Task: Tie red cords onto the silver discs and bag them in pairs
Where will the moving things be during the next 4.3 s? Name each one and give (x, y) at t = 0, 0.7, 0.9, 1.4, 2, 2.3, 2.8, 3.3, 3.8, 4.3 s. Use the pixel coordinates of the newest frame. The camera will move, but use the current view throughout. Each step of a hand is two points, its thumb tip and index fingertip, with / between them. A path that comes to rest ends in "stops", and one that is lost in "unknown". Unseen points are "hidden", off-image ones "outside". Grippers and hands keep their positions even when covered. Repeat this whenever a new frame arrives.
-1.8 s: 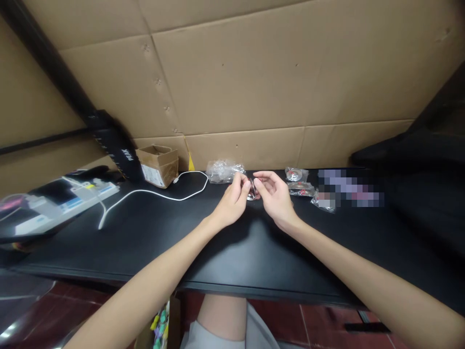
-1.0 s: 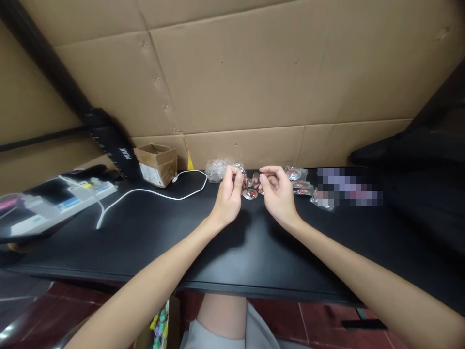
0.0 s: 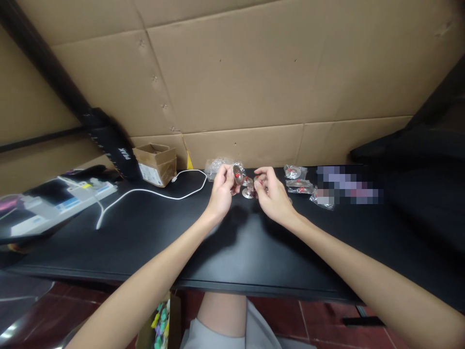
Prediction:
silver disc with red cord: (238, 175) (248, 188) (248, 187) (249, 188) (249, 189) (249, 187) (248, 186) (243, 179) (247, 185) (245, 184)
silver disc with red cord: (249, 184) (252, 187) (255, 181) (253, 185) (255, 183) (253, 184) (266, 170) (267, 180) (279, 164) (271, 181)
left hand: (237, 169)/(235, 178) (249, 178)/(246, 188) (248, 176)/(245, 186) (251, 180)/(247, 188) (254, 181)/(250, 188) (254, 181)/(248, 187) (250, 179)/(246, 186) (244, 178)/(239, 180) (250, 184)/(243, 186) (248, 184)/(243, 186)
right hand: (255, 183)/(255, 174) (257, 180)/(257, 172) (258, 176)/(261, 171) (254, 180)/(257, 169) (257, 176)/(261, 167) (256, 177)/(261, 168) (277, 167)/(284, 160) (264, 176)/(266, 164) (279, 158)/(280, 150) (268, 166)/(272, 155)

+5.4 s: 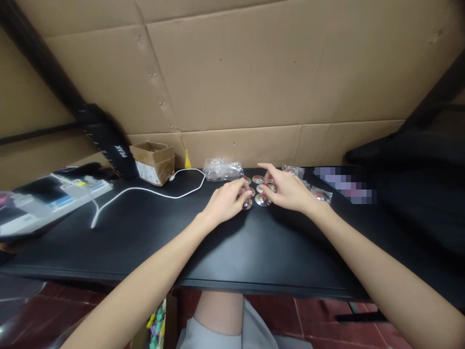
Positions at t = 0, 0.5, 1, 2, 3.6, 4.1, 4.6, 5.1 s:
silver disc with red cord: (247, 202) (228, 190) (228, 190) hidden hidden hidden hidden hidden
silver disc with red cord: (263, 200) (244, 204) (243, 203) hidden (267, 199) stops
small clear plastic bag: hidden hidden hidden (246, 194) (239, 199) (237, 203) (248, 208) (243, 207)
left hand: (250, 192)/(249, 195) (215, 177)/(216, 165) (210, 167)/(213, 166) (242, 185)/(239, 177) (231, 205)/(237, 191) (229, 200)/(234, 195) (240, 210)/(251, 205) (234, 206)/(248, 201)
right hand: (265, 186)/(258, 167) (260, 191)/(252, 186) (244, 206)/(237, 199) (256, 198)/(253, 170) (228, 313)/outside unknown

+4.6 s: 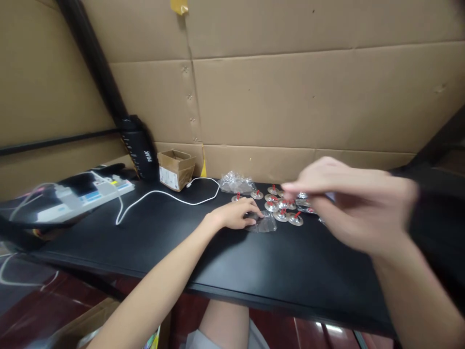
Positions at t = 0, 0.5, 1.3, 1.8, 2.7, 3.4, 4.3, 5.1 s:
silver disc with red cord: (281, 216) (281, 216) (281, 216) (281, 216) (281, 216) (280, 215) (277, 201) (273, 199)
silver disc with red cord: (271, 207) (271, 207) (271, 207) (270, 208) (268, 197) (255, 197) (256, 197) (260, 196)
small clear plastic bag: (263, 222) (258, 220) (255, 222) (258, 222) (247, 222) stops
left hand: (255, 223)/(264, 219) (249, 219)/(262, 215) (251, 222)/(262, 215) (250, 236)/(261, 216) (262, 200)/(263, 192) (260, 197)/(258, 196) (264, 195)/(257, 196) (268, 196)/(263, 197)

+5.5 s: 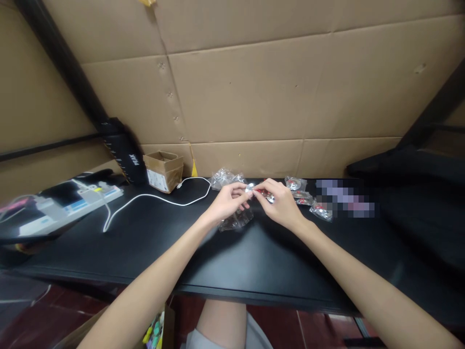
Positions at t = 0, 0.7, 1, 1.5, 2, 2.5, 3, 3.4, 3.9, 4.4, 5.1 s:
silver disc with red cord: (259, 193) (252, 192) (249, 192) (249, 199) (256, 206) (257, 205) (255, 207) (255, 207) (254, 206) (253, 206) (250, 209)
silver disc with red cord: (248, 191) (249, 190) (249, 191) (248, 198) (255, 205) (256, 205) (254, 207) (254, 207) (253, 206) (252, 206) (250, 209)
small clear plastic bag: (236, 220) (236, 220) (236, 220) (237, 219) (247, 215) (248, 213) (249, 210) stops
left hand: (257, 193)/(253, 191) (252, 193)/(251, 191) (251, 193)/(250, 191) (247, 223)/(242, 210) (252, 219)/(249, 207) (252, 216)/(251, 208) (251, 209)/(251, 208) (253, 218)/(253, 204) (253, 216)/(254, 201) (258, 212)/(258, 200) (255, 216)/(255, 206)
right hand: (257, 192)/(254, 193) (258, 189)/(255, 187) (251, 191)/(251, 192) (248, 195)/(252, 199) (256, 205)/(258, 207) (257, 204)/(261, 207) (256, 205)/(257, 202) (258, 204)/(257, 200) (254, 203)/(257, 205) (256, 202)/(255, 208) (258, 213)/(255, 206)

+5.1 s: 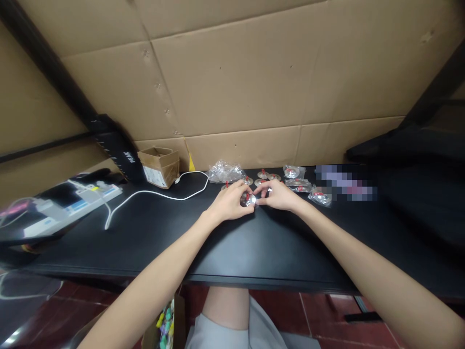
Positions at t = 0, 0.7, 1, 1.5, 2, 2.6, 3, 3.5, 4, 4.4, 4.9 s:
silver disc with red cord: (248, 200) (245, 201) (246, 199) (248, 195) (245, 196) (246, 195) (244, 205) (241, 208) (239, 206) (240, 202) (248, 199)
silver disc with red cord: (248, 200) (245, 201) (246, 199) (248, 195) (245, 196) (246, 195) (244, 205) (241, 208) (239, 206) (240, 202) (248, 199)
left hand: (253, 206)/(253, 196) (257, 214)/(250, 204) (255, 212)/(255, 194) (253, 208)/(247, 186) (256, 206)/(247, 185) (255, 205)/(252, 185) (249, 205)/(242, 182) (247, 196)/(243, 201) (242, 192)/(241, 196) (244, 191)/(239, 192) (246, 189)/(240, 191)
right hand: (257, 203)/(254, 196) (255, 203)/(253, 197) (258, 202)/(255, 196) (260, 183)/(257, 183) (256, 184)/(255, 182) (249, 196)/(252, 184) (250, 202)/(255, 186) (249, 205)/(253, 188) (251, 203)/(251, 187) (251, 198)/(256, 180) (252, 191)/(256, 193)

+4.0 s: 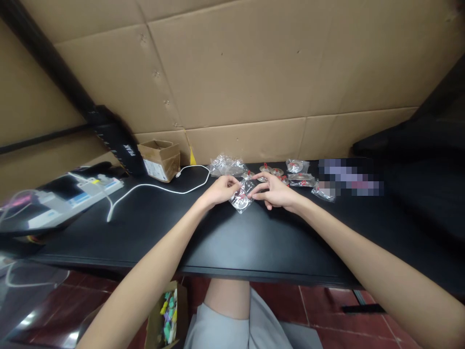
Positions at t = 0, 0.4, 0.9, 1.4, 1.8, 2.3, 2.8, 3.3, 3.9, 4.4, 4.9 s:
silver disc with red cord: (240, 200) (242, 196) (250, 193) (252, 196) (251, 195) (252, 194) (253, 194) (251, 193) (251, 192) stops
silver disc with red cord: (240, 200) (242, 196) (250, 193) (252, 196) (251, 195) (252, 194) (253, 194) (251, 193) (251, 192) stops
small clear plastic bag: (242, 196) (243, 192) (250, 188) (252, 194) (251, 193) (252, 193) (253, 194) (251, 193) (251, 192) stops
left hand: (244, 186)/(242, 190) (246, 185)/(240, 186) (248, 183)/(242, 185) (247, 188)/(245, 185) (244, 189)/(248, 182) (243, 189)/(246, 186) (243, 185)/(247, 188) (251, 198)/(247, 187) (248, 201)/(244, 181) (248, 198)/(242, 178) unknown
right hand: (252, 197)/(253, 181) (253, 192)/(259, 174) (254, 185)/(258, 187) (255, 188)/(255, 185) (255, 187)/(256, 187) (259, 186)/(254, 186) (260, 183)/(256, 186) (253, 197)/(257, 186) (260, 201)/(258, 186) (257, 198)/(260, 189) (256, 198)/(258, 187)

